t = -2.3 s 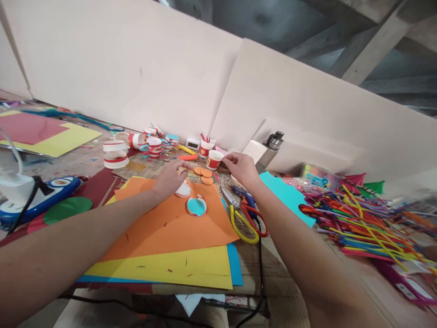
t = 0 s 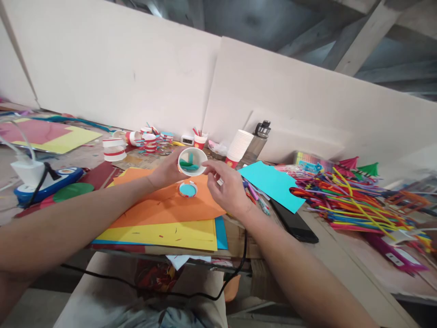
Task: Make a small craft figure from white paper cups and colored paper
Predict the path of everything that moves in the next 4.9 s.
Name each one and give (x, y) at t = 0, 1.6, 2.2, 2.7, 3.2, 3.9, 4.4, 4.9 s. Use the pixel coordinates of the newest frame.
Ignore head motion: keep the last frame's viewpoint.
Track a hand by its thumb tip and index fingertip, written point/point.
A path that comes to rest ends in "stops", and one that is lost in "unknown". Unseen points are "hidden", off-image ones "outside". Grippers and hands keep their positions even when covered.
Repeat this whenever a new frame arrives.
red and white paper cup: (192, 162) hidden (195, 176) (197, 179) (189, 162) (199, 163) (212, 152) (207, 152)
short turquoise paper strip: hidden hidden hidden hidden (204, 188) (206, 202) stops
right hand: (209, 174)/(199, 165) (212, 175)/(210, 178) (207, 174)/(200, 179) (207, 176)/(201, 180) (211, 187)/(211, 189) (195, 166)/(200, 148) (209, 152)/(219, 146) (206, 152)/(215, 146)

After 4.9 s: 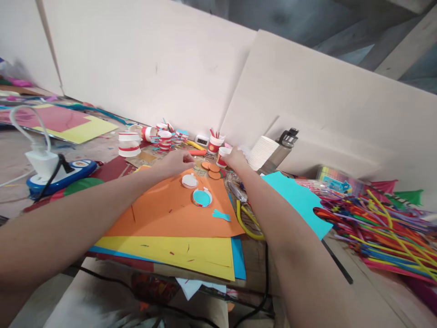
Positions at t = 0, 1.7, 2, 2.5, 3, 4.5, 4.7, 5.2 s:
short turquoise paper strip: (220, 214) (220, 214) (220, 214) (220, 214) (220, 214) (221, 204) (218, 202) (222, 210)
red and orange paper disc: hidden hidden (219, 160) (214, 179) (214, 180) (202, 169) (200, 167) (203, 170)
left hand: (194, 164)/(193, 165) (191, 165)/(191, 167) (201, 160)/(199, 163) (216, 181)/(210, 184) (215, 182)/(209, 186) (205, 164)/(206, 168) (204, 161)/(212, 166) (207, 163)/(213, 171)
right hand: (223, 157)/(232, 151) (214, 167)/(212, 166) (226, 156)/(220, 159) (226, 172)/(217, 171) (224, 173)/(221, 177) (229, 204)/(222, 206) (228, 199)/(219, 200) (231, 209)/(226, 209)

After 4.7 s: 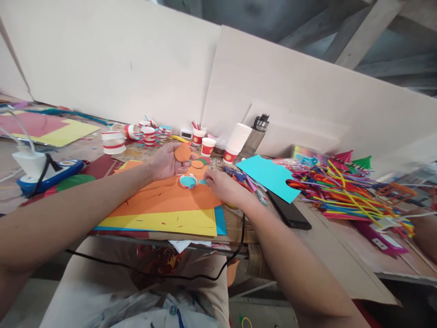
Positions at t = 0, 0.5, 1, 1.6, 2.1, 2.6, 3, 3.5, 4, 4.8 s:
short turquoise paper strip: (203, 182) (207, 189) (208, 189) (207, 172) (207, 165) (205, 168) (207, 165) (204, 177) stops
red and orange paper disc: (182, 153) (185, 156) (192, 160) (194, 162) (193, 161) (197, 166) (194, 165) (190, 163) (191, 164) (176, 144)
red and yellow handled scissors: (229, 198) (229, 198) (229, 198) (229, 198) (229, 198) (229, 198) (229, 198) (229, 198) (229, 198) (217, 181)
left hand: (185, 147)/(193, 150) (188, 149)/(195, 156) (195, 160)/(195, 159) (194, 165)/(193, 163) (196, 163)/(194, 162) (201, 172)/(201, 169) (200, 166)/(194, 168) (197, 163)/(193, 163) (199, 165)/(193, 164) (183, 145)/(179, 145)
right hand: (211, 179)/(203, 182) (214, 187)/(209, 187) (211, 184)/(211, 183) (211, 168)/(207, 167) (211, 164)/(209, 164) (207, 168)/(205, 167) (209, 165)/(207, 164) (227, 163)/(226, 161) unknown

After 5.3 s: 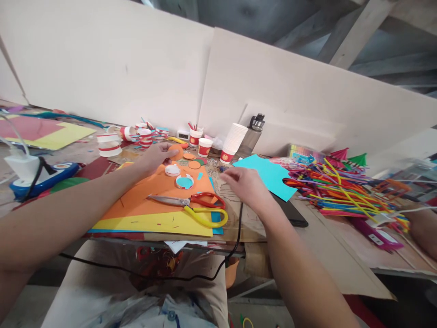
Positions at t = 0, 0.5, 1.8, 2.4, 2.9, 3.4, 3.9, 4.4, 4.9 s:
red and orange paper disc: (175, 152) (186, 157) (191, 161) (191, 161) (192, 160) (187, 156) stops
blue hot glue gun: (225, 169) (236, 170) (225, 158) (225, 158) (228, 159) (223, 168) hidden hidden hidden
left hand: (181, 153)/(178, 154) (190, 159)/(186, 160) (196, 162)/(190, 163) (196, 162)/(190, 164) (197, 163)/(194, 162) (192, 158)/(187, 160) stops
right hand: (222, 175)/(222, 182) (232, 173)/(235, 180) (217, 169)/(218, 161) (218, 169)/(219, 165) (221, 167)/(222, 161) (222, 168)/(223, 170) (204, 179)/(199, 176) stops

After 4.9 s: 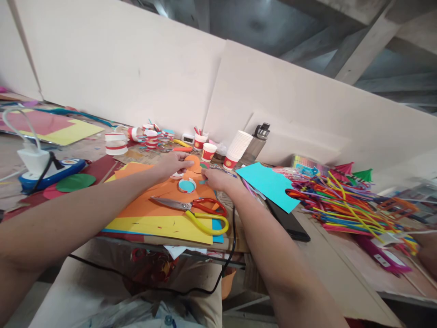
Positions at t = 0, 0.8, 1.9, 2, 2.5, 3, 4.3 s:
short turquoise paper strip: (203, 182) (204, 161) (204, 164) (203, 164) (206, 160) (207, 161) hidden
left hand: (198, 165)/(192, 166) (199, 170)/(198, 170) (204, 170)/(196, 171) (203, 170)/(197, 171) (202, 168)/(199, 168) (202, 168)/(197, 170) (179, 159)/(175, 161)
right hand: (208, 183)/(204, 181) (204, 158)/(205, 160) (205, 161)/(204, 163) (205, 161)/(204, 163) (199, 164)/(201, 167) (199, 165)/(201, 168) (198, 160)/(201, 157)

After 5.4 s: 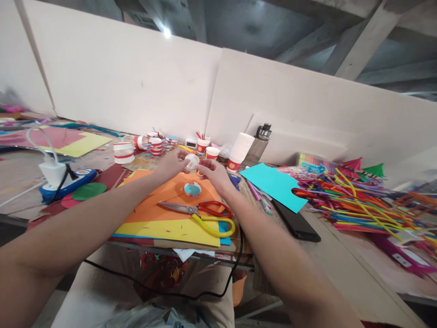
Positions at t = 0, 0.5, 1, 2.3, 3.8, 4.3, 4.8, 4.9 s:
white paper cup base: (191, 163) (197, 159) (196, 154) (195, 159) stops
left hand: (192, 161)/(189, 157) (198, 162)/(193, 160) (197, 160)/(190, 158) (201, 170)/(194, 165) (197, 161)/(203, 157) (199, 158)/(203, 164) (197, 157)/(201, 160) (197, 157)/(202, 160)
right hand: (196, 166)/(198, 164) (205, 158)/(206, 156) (206, 158)/(208, 153) (197, 164)/(202, 155) (198, 166)/(201, 152) stops

